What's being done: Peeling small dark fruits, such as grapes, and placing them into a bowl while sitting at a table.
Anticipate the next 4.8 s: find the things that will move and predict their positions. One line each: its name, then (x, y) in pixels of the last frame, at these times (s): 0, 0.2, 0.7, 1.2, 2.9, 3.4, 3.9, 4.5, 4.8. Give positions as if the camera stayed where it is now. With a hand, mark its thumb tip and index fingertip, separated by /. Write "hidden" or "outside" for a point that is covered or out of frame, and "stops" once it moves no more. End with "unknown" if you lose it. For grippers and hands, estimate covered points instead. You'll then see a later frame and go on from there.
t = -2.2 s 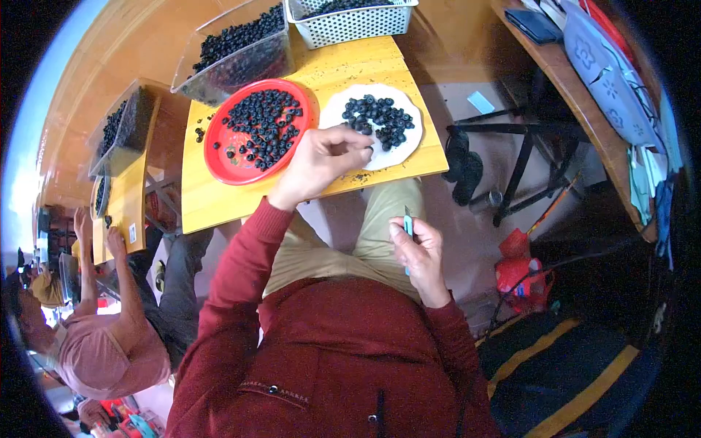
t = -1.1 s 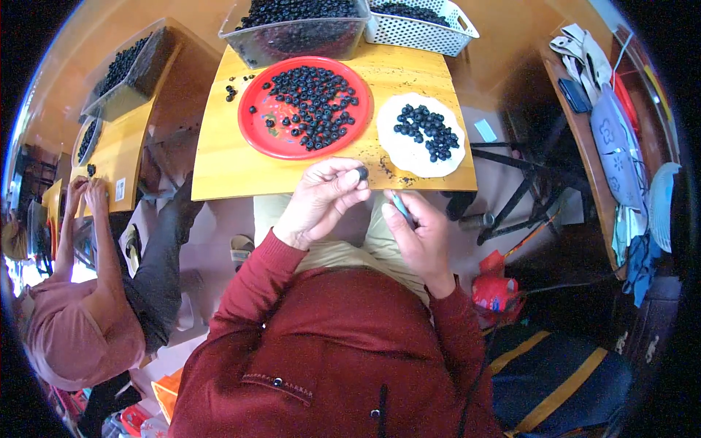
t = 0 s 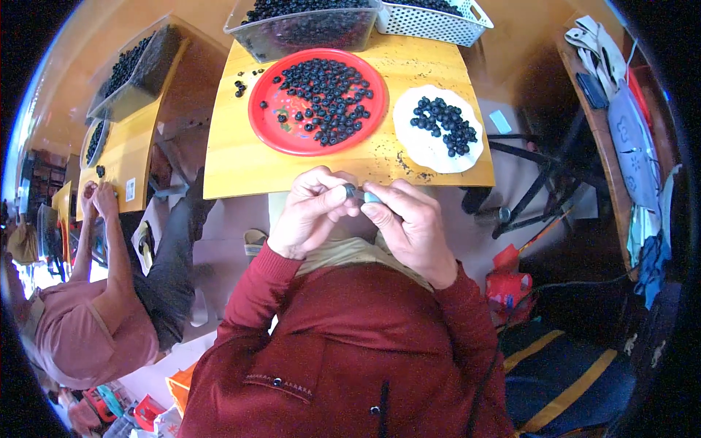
small teal utility knife: (371, 198) (395, 174) (423, 185) (450, 210) (462, 218) (461, 211) (448, 190) stops
small dark fruit: (349, 191) (348, 210) (346, 160) hidden hidden hidden hidden hidden hidden
small dark fruit: hidden hidden hidden hidden hidden (441, 152) (425, 171) (426, 177) (429, 179)
left hand: (337, 189)/(341, 187) (342, 198)/(344, 196) (338, 164)/(334, 155) (417, 147)/(417, 136) (437, 150)/(442, 148) (440, 158)/(443, 149) (413, 172)/(418, 161) (413, 176)/(421, 169) (417, 177)/(424, 170)
right hand: (369, 206)/(371, 187) (388, 191)/(389, 178) (423, 191)/(418, 178) (449, 216)/(442, 206) (461, 224)/(452, 217) (463, 216)/(451, 210) (449, 196)/(441, 188) (440, 197)/(439, 182) (443, 201)/(443, 184)

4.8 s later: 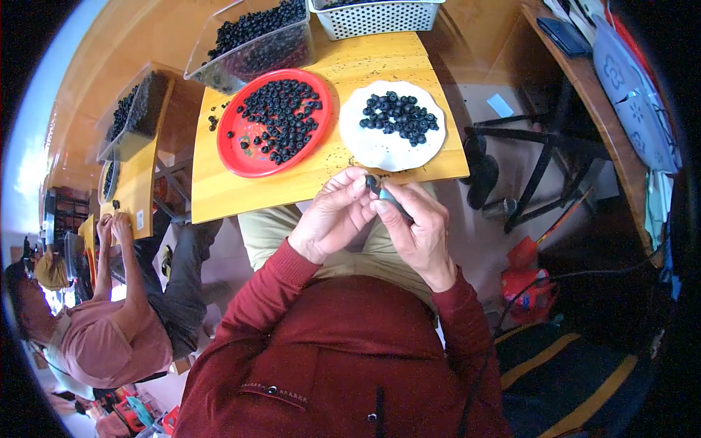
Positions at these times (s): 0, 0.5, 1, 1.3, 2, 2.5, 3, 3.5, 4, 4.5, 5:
small teal utility knife: (386, 195) (417, 178) (402, 203) (400, 196) (417, 218) (426, 223) (427, 220) (423, 196) (409, 196) (391, 194) (370, 197)
small dark fruit: (370, 182) (381, 210) (381, 198) (373, 215) hidden hidden hidden hidden hidden hidden hidden
small dark fruit: hidden hidden hidden hidden hidden hidden (372, 136) (380, 164) (376, 192) (358, 184) (357, 184)
left hand: (355, 181)/(363, 173) (372, 209)/(379, 203) (369, 196)/(375, 188) (362, 210)/(368, 207) (328, 136)/(327, 126) (364, 130)/(363, 119) (371, 143)/(374, 133) (370, 161)/(374, 156) (362, 191)/(370, 180) (343, 186)/(353, 176) (341, 184)/(352, 178)
right hand: (382, 203)/(384, 184) (415, 182)/(413, 172) (386, 206)/(390, 187) (388, 200)/(383, 197) (406, 219)/(402, 217) (417, 225)/(413, 221) (418, 222)/(413, 220) (405, 198)/(407, 188) (381, 192)/(378, 186) (380, 194)/(378, 179) (372, 202)/(373, 183)

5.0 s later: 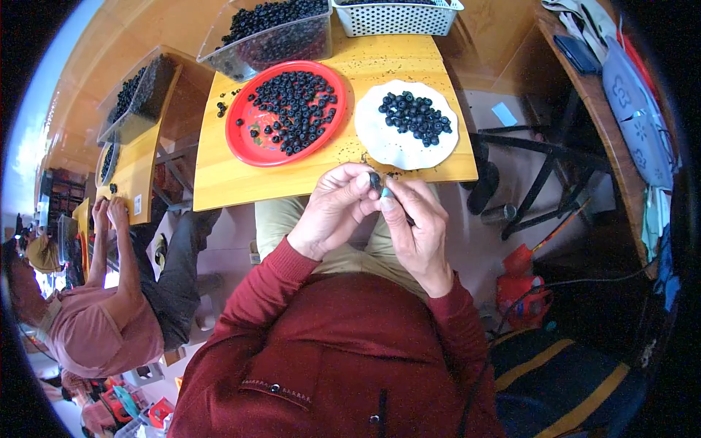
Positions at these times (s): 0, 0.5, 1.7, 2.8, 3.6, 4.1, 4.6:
small teal utility knife: (387, 193) (391, 199) (400, 204) (402, 228) (397, 224) stops
left hand: (357, 177)/(368, 173) (361, 184)/(372, 178) (293, 129)/(290, 122) (320, 162)/(308, 140) (305, 143)/(299, 129) (329, 126)/(325, 111) (407, 114)/(414, 102)
right hand: (388, 198)/(390, 179) (391, 204)/(393, 187) (399, 211)/(401, 196) (398, 234)/(400, 219) (393, 231)/(395, 217) (389, 228)/(389, 214) (388, 234)/(390, 222)

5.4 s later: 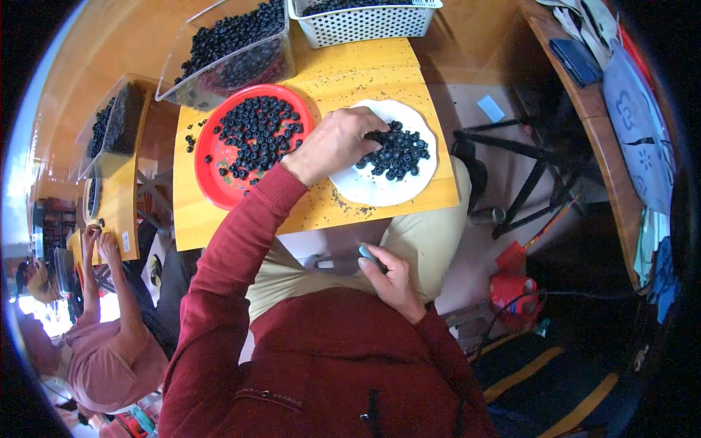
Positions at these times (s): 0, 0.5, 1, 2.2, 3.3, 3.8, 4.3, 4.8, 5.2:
small teal utility knife: (366, 253) (353, 251) (358, 254) (401, 215) (394, 220) (405, 211) (424, 219) (420, 233) (426, 240)
small dark fruit: hidden (375, 149) (365, 147) (379, 207) (382, 203) (375, 229) (311, 180) hidden hidden
left hand: (372, 147)/(382, 129) (376, 159)/(376, 145) (364, 153)/(364, 142) (365, 202)/(375, 197) (366, 198)/(374, 194) (365, 221)/(375, 218) (307, 184)/(303, 177) (343, 172)/(344, 160) (357, 166)/(361, 159)
right hand: (363, 261)/(364, 246) (352, 260)/(349, 242) (354, 265)/(351, 247) (379, 216)/(378, 203) (390, 225)/(395, 196) (400, 224)/(400, 199) (422, 225)/(421, 206) (417, 237)/(420, 218) (424, 246)/(423, 229)

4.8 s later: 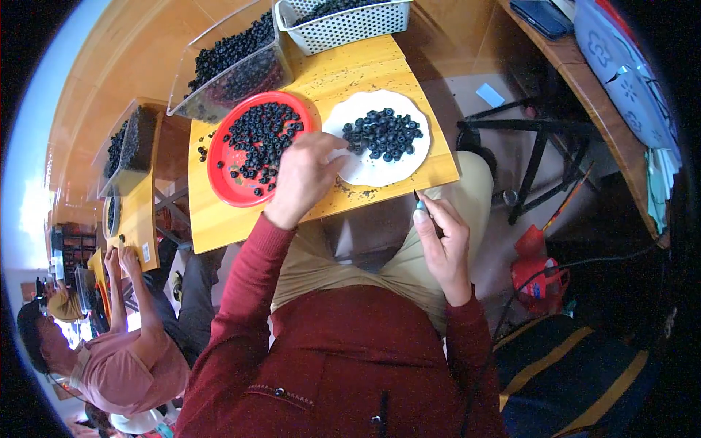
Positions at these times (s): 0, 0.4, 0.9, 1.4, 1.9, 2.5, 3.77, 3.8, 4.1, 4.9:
small teal utility knife: (422, 207) (429, 214) (424, 204) (393, 195) (392, 199) (378, 199) (385, 205) (385, 205) (387, 199) (408, 206)
small dark fruit: hidden hidden (368, 155) (375, 186) (366, 189) (354, 190) (365, 212) (365, 212) (365, 215) hidden
left hand: (342, 159)/(341, 149) (356, 154)/(359, 147) (365, 162)/(359, 156) (365, 187)/(371, 172) (352, 190)/(359, 181) (342, 193)/(348, 182) (356, 214)/(351, 202) (357, 215)/(352, 203) (357, 219)/(349, 207) (270, 173)/(264, 166)
right hand: (418, 211)/(420, 194) (427, 220)/(425, 204) (418, 211)/(419, 195) (377, 198)/(376, 176) (368, 201)/(371, 181) (373, 206)/(375, 184) (369, 215)/(366, 192) (368, 216)/(365, 193) (372, 210)/(362, 196) (392, 213)/(389, 203)

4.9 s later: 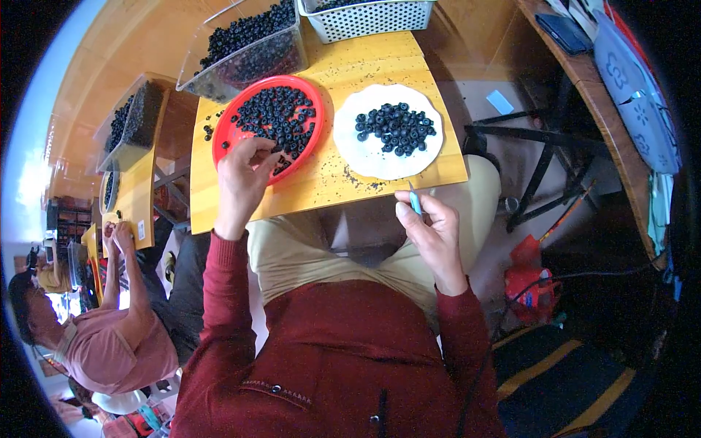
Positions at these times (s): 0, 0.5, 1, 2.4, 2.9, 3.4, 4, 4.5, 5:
small teal utility knife: (415, 203) (415, 222) (417, 226) (421, 186) (406, 193) (406, 197) (436, 183) (407, 197) (442, 201)
small dark fruit: hidden hidden (370, 141) (388, 177) (388, 178) (392, 183) (382, 192) (385, 194) hidden
left hand: (277, 157)/(272, 149) (359, 145)/(357, 129) (364, 145)/(369, 135) (377, 178)/(389, 166) (377, 178)/(385, 167) (379, 182)/(389, 173) (369, 195)/(379, 186) (373, 188)/(383, 179) (285, 146)/(284, 138)
right hand: (399, 207)/(396, 198) (400, 225)/(398, 215) (401, 229)/(400, 220) (399, 179)/(394, 176) (396, 196)/(401, 175) (398, 200)/(404, 178) (431, 186)/(432, 170) (390, 199)/(394, 177) (431, 200)/(427, 191)

